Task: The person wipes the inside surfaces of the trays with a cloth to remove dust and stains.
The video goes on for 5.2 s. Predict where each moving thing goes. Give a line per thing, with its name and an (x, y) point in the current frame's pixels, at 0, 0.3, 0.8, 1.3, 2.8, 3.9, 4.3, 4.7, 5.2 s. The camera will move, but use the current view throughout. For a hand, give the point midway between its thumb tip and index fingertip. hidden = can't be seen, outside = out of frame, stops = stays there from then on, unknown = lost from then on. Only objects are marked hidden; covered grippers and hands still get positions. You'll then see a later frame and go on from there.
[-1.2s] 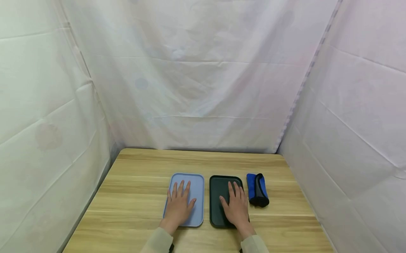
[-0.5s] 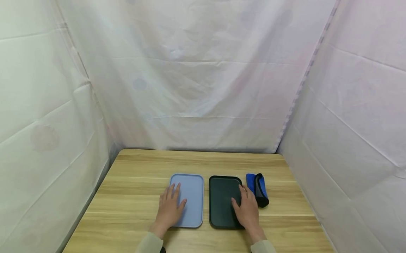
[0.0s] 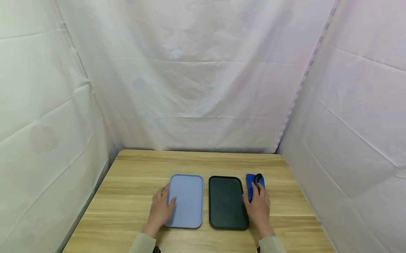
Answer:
blue cleaning cloth with black handle: (256, 187) (256, 187) (256, 187) (256, 187) (253, 187) (220, 193) (204, 196) (196, 199) (192, 203)
right hand: (249, 190) (256, 191) (256, 190) (256, 191) (255, 192) (221, 198) (207, 202) (197, 205) (193, 211)

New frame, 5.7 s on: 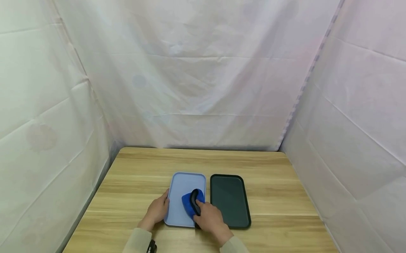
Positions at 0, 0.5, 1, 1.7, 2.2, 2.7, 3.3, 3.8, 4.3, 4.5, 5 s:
blue cleaning cloth with black handle: (193, 203) (192, 206) (187, 208) (180, 208) (179, 205) (179, 203) (179, 196) (180, 192) (181, 188) (181, 187) (181, 184)
right hand: (194, 211) (191, 214) (185, 217) (177, 215) (176, 209) (175, 206) (176, 199) (177, 194) (177, 191) (177, 189) (178, 186)

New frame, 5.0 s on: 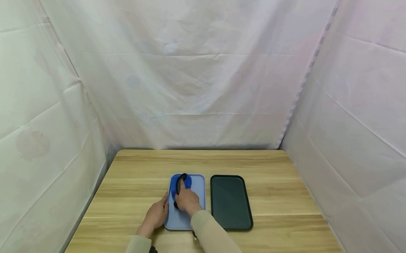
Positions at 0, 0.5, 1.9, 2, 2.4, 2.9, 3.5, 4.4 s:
blue cleaning cloth with black handle: (181, 186) (183, 185) (193, 185) (193, 186) (194, 188) (194, 193) (194, 199) (190, 204)
right hand: (178, 188) (181, 187) (192, 188) (192, 188) (193, 191) (193, 197) (192, 204) (187, 210)

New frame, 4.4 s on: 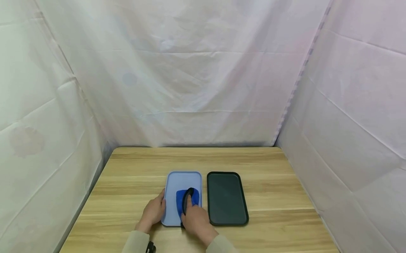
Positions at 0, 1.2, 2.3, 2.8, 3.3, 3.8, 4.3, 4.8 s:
blue cleaning cloth with black handle: (187, 201) (176, 201) (176, 194) (177, 190) (177, 186) (179, 183) (185, 182) (188, 183)
right hand: (184, 206) (172, 205) (173, 197) (173, 192) (174, 188) (177, 185) (182, 184) (186, 185)

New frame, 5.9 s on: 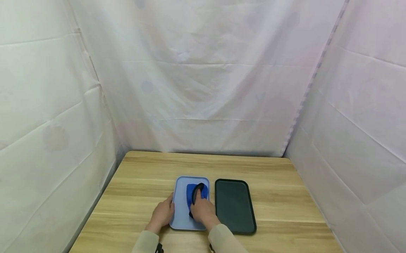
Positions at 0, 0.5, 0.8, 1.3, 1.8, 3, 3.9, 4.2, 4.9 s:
blue cleaning cloth with black handle: (197, 195) (196, 201) (193, 202) (189, 203) (187, 202) (184, 194) (185, 187) (186, 187) (198, 186)
right hand: (195, 199) (193, 204) (190, 207) (186, 207) (183, 205) (179, 195) (181, 188) (182, 188) (194, 187)

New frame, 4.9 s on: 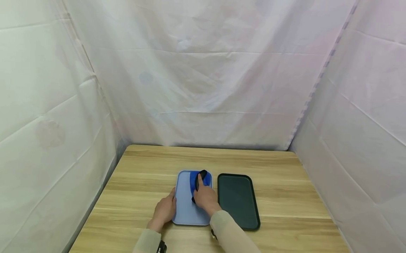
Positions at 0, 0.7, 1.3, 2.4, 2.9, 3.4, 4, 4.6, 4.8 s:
blue cleaning cloth with black handle: (200, 182) (201, 189) (200, 196) (192, 199) (188, 199) (186, 198) (186, 195) (187, 189) (187, 187)
right hand: (196, 183) (197, 191) (196, 199) (187, 203) (182, 202) (177, 202) (178, 198) (179, 191) (180, 188)

